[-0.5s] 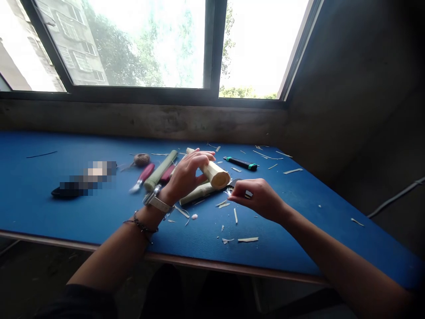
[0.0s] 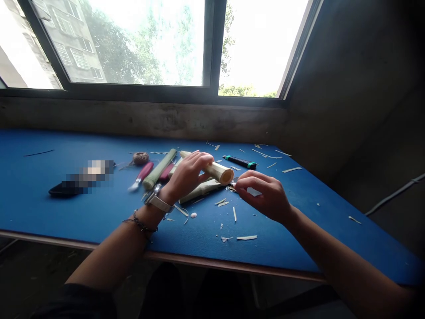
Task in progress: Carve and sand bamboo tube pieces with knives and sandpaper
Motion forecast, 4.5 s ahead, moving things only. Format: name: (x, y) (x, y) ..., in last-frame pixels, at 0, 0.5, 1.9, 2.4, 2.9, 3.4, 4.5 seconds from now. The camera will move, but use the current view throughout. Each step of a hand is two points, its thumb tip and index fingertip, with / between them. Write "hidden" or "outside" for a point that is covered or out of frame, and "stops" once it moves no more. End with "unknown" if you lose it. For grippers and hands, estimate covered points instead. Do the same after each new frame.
pale carved bamboo tube with slanted scoop end: (208, 166) (205, 165) (208, 173) (212, 177) (202, 173) stops
left hand: (215, 173)/(213, 164) (213, 170)/(212, 163) (224, 180)/(225, 174) (225, 183)/(227, 175) (219, 177)/(225, 173) (221, 177)/(224, 169) (218, 181)/(220, 172)
right hand: (237, 191)/(234, 192) (237, 183)/(230, 181) (230, 190)/(226, 186) (231, 192)/(231, 188) (227, 194)/(217, 174) (232, 186)/(227, 181) (238, 194)/(235, 194)

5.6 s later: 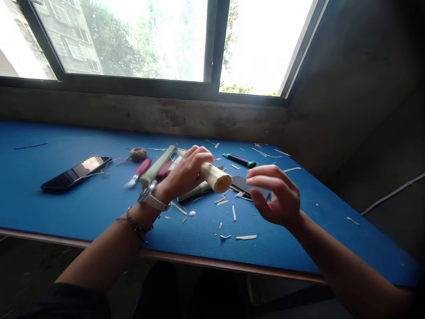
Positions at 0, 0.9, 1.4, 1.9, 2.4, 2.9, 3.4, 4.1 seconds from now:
pale carved bamboo tube with slanted scoop end: (207, 171) (208, 170) (206, 170) (204, 170) (203, 169) (196, 163) (199, 158) (213, 173)
left hand: (216, 172)/(214, 165) (219, 172)/(223, 170) (217, 171)/(222, 167) (215, 172)/(222, 169) (216, 172)/(221, 169) (210, 165)/(212, 161) (210, 160)/(206, 154) (226, 180)/(222, 170)
right hand: (248, 189)/(240, 187) (224, 193)/(223, 180) (222, 200)/(215, 180) (222, 204)/(214, 194) (225, 202)/(215, 191) (232, 201)/(220, 176) (232, 187)/(236, 194) (242, 206)/(232, 197)

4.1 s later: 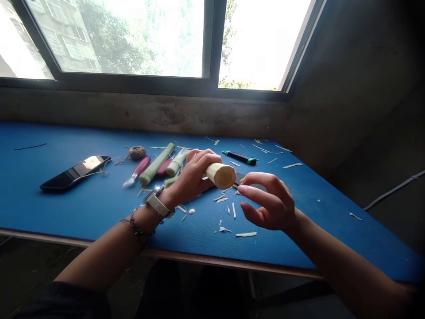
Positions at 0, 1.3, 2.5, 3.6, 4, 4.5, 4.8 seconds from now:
pale carved bamboo tube with slanted scoop end: (211, 170) (217, 173) (203, 162) (206, 172) (205, 174) (205, 174) (203, 169)
left hand: (225, 177)/(220, 167) (220, 173)/(230, 169) (212, 165)/(218, 158) (221, 171)/(217, 164) (220, 172)/(218, 167) (222, 175)/(221, 167) (220, 171)/(215, 163)
right hand: (240, 203)/(229, 194) (227, 197)/(227, 190) (236, 186)/(229, 183) (236, 188)/(230, 183) (234, 190)/(222, 185) (233, 190)/(225, 184) (236, 184)/(232, 178)

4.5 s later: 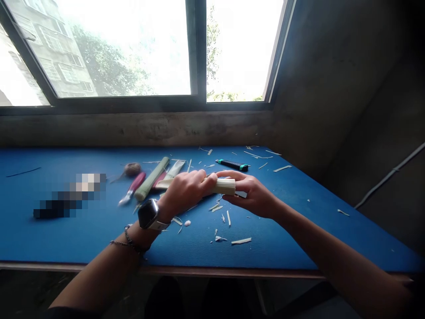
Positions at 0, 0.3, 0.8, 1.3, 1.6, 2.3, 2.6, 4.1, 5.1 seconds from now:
pale carved bamboo tube with slanted scoop end: (198, 185) (195, 181) (198, 185) (200, 187) (203, 186) (201, 193) (204, 192) (227, 179) (223, 174)
left hand: (214, 185)/(212, 178) (211, 181)/(207, 175) (214, 183)/(212, 178) (219, 189)/(214, 179) (220, 192)/(215, 181) (213, 194)/(206, 181) (212, 195)/(209, 180) (209, 191)/(218, 187) (216, 192)/(209, 180)
right hand: (225, 199)/(217, 194) (226, 193)/(222, 188) (220, 197)/(210, 190) (222, 194)/(221, 191) (223, 195)/(235, 197) (233, 201)/(231, 201) (233, 218)/(221, 215) (235, 186)/(228, 178) (244, 167)/(236, 163)

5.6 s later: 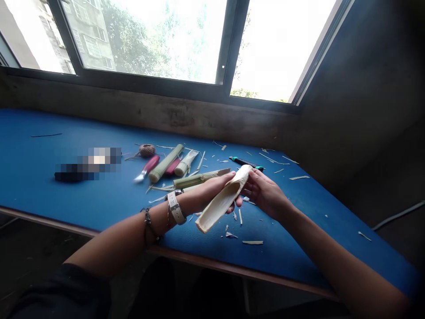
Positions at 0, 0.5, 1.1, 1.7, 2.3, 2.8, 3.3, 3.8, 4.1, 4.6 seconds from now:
pale carved bamboo tube with slanted scoop end: (226, 197) (221, 191) (227, 195) (234, 203) (229, 198) (221, 188) (229, 196) (235, 203) (236, 206) (226, 196)
left hand: (238, 172)/(251, 188) (227, 170)/(229, 180) (229, 174)/(231, 181) (239, 184)/(240, 187) (230, 172)/(228, 176) (224, 166)/(224, 171) (229, 173)/(229, 179) (237, 178)/(237, 181) (237, 179)/(235, 186) (228, 170)/(226, 182)
right hand: (249, 170)/(242, 171) (240, 201)/(225, 191) (237, 201)/(225, 190) (239, 202)/(235, 206) (231, 210)/(221, 197) (244, 209)/(220, 188) (239, 203)/(223, 186) (245, 197)/(231, 183) (237, 199)/(229, 195) (237, 207)/(221, 198)

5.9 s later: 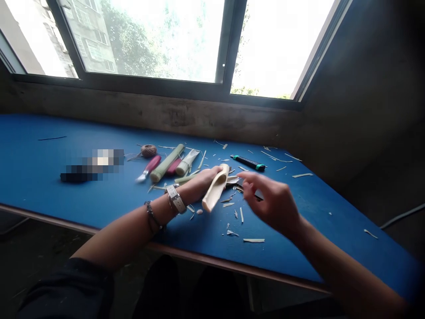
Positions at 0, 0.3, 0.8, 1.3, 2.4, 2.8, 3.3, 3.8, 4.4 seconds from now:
pale carved bamboo tube with slanted scoop end: (216, 188) (213, 189) (205, 179) (213, 183) (219, 167) (214, 163) stops
left hand: (224, 167)/(226, 179) (234, 173)/(234, 184) (230, 168)/(229, 183) (225, 164)/(235, 176) (220, 155)/(221, 167) (213, 152)/(214, 163) (213, 152)/(215, 163) (216, 153)/(219, 163) (214, 150)/(215, 161)
right hand: (244, 184)/(235, 176) (247, 180)/(240, 174) (247, 191)/(234, 176) (244, 187)/(232, 177) (229, 198)/(223, 176) (237, 187)/(229, 184) (240, 185)/(236, 176) (240, 185)/(234, 179) (247, 179)/(244, 178)

